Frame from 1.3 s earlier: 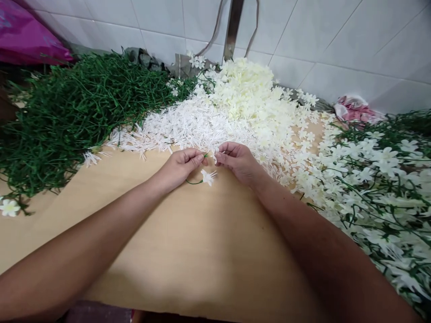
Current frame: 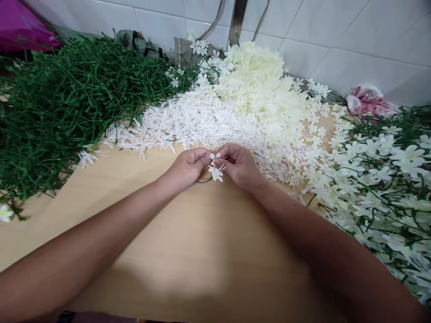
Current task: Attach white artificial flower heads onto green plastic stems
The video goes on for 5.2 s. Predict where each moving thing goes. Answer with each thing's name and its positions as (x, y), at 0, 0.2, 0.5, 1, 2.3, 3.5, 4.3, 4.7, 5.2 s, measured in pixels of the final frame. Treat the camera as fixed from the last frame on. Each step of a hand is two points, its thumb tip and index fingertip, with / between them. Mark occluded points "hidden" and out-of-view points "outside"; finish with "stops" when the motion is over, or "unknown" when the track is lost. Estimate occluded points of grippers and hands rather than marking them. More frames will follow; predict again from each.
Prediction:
bare branched green plastic stem: hidden hidden hidden hidden hidden hidden (202, 135) (209, 149) (183, 140)
left hand: (221, 156)/(208, 166) (221, 158)/(207, 168) (219, 150)/(208, 165) (221, 156)/(208, 168) (217, 155)/(217, 167) (212, 154)/(218, 156) (204, 139)/(204, 143) (211, 151)/(208, 149) (179, 133)/(182, 129)

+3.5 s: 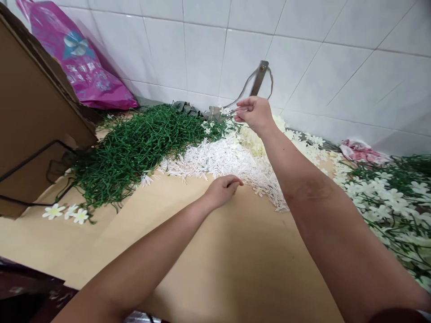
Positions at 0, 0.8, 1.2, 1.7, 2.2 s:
bare branched green plastic stem: hidden (233, 169) (238, 179) (220, 172) (220, 163)
left hand: (238, 183)/(242, 185) (236, 172)/(235, 175) (240, 181)/(237, 179) (218, 167)/(220, 164) (215, 160)/(214, 158)
right hand: (237, 113)/(237, 107) (245, 176)/(241, 173) (250, 170)/(251, 170) (257, 167)/(255, 166) (265, 163)/(260, 161)

